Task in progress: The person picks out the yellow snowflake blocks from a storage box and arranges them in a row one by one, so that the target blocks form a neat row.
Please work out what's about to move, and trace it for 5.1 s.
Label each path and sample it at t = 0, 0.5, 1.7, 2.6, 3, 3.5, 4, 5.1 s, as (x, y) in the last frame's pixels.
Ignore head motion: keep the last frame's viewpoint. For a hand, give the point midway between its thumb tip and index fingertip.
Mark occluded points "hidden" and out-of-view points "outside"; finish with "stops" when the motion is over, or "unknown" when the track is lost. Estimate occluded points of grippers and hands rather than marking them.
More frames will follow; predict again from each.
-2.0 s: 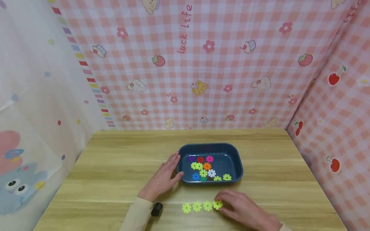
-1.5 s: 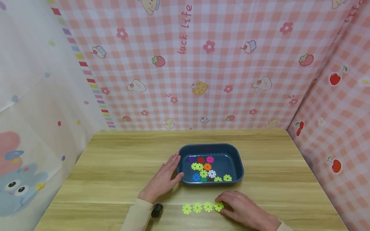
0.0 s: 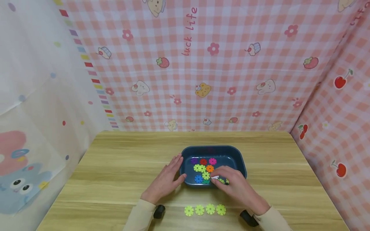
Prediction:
yellow snowflake block: (202, 169) (202, 169) (203, 169) (206, 171) (207, 171) (211, 168) (218, 172) (229, 198)
right hand: (208, 176) (203, 167) (200, 168) (203, 170) (203, 170) (207, 167) (213, 171) (223, 196)

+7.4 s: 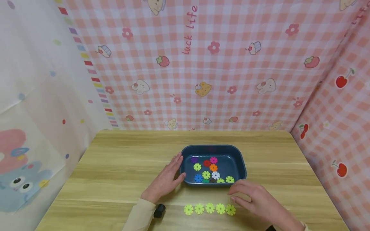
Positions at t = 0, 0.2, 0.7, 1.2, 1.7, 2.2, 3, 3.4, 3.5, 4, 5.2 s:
yellow snowflake block: (197, 167) (197, 167) (197, 167) (197, 167) (197, 167) (197, 167) (197, 167) (198, 165) (199, 164) (203, 159) (224, 172)
right hand: (225, 193) (223, 182) (211, 162) (201, 158) (195, 159) (194, 163) (195, 166) (195, 164) (195, 163) (200, 159) (220, 171)

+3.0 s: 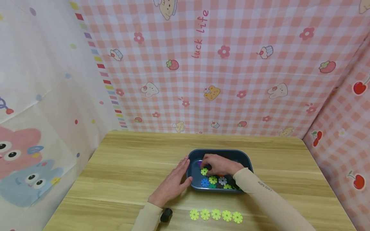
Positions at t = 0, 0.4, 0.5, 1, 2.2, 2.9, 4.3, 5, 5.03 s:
yellow snowflake block: (204, 171) (204, 169) (205, 168) (210, 164) (232, 178) (242, 192) (248, 215) stops
right hand: (201, 170) (202, 168) (202, 167) (207, 163) (228, 177) (238, 190) (243, 211) stops

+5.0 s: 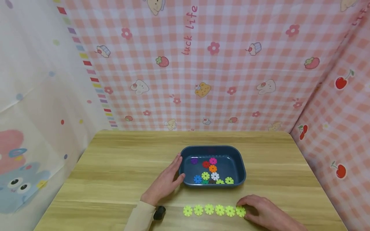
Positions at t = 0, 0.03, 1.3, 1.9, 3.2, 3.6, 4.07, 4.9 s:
right hand: (236, 207) (236, 207) (217, 176) (207, 171) (202, 172) (203, 173) (203, 173) (206, 169)

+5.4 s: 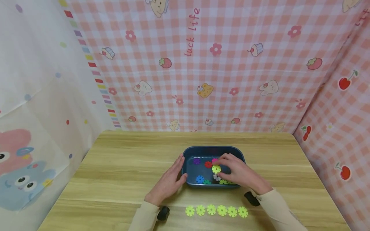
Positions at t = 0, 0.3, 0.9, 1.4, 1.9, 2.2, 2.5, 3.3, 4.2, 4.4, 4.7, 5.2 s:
yellow snowflake block: (216, 169) (220, 171) (229, 175) (239, 179) (244, 185) (246, 189) (249, 193) (254, 206) (254, 211) stops
right hand: (213, 168) (217, 170) (225, 173) (234, 177) (240, 183) (242, 186) (244, 191) (248, 202) (249, 207) (249, 208) (249, 207) (246, 190)

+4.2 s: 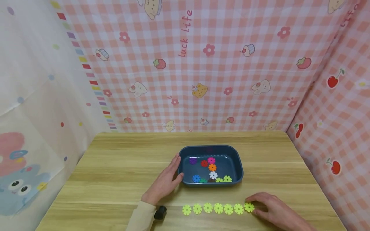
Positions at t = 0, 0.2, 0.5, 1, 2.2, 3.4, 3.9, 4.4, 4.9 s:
yellow snowflake block: (219, 180) (219, 180) (219, 180) (219, 180) (219, 180) (212, 175) (212, 175) (213, 175) (212, 170)
right hand: (244, 204) (244, 205) (245, 204) (242, 188) (218, 172) (209, 172) (209, 173) (209, 173) (209, 169)

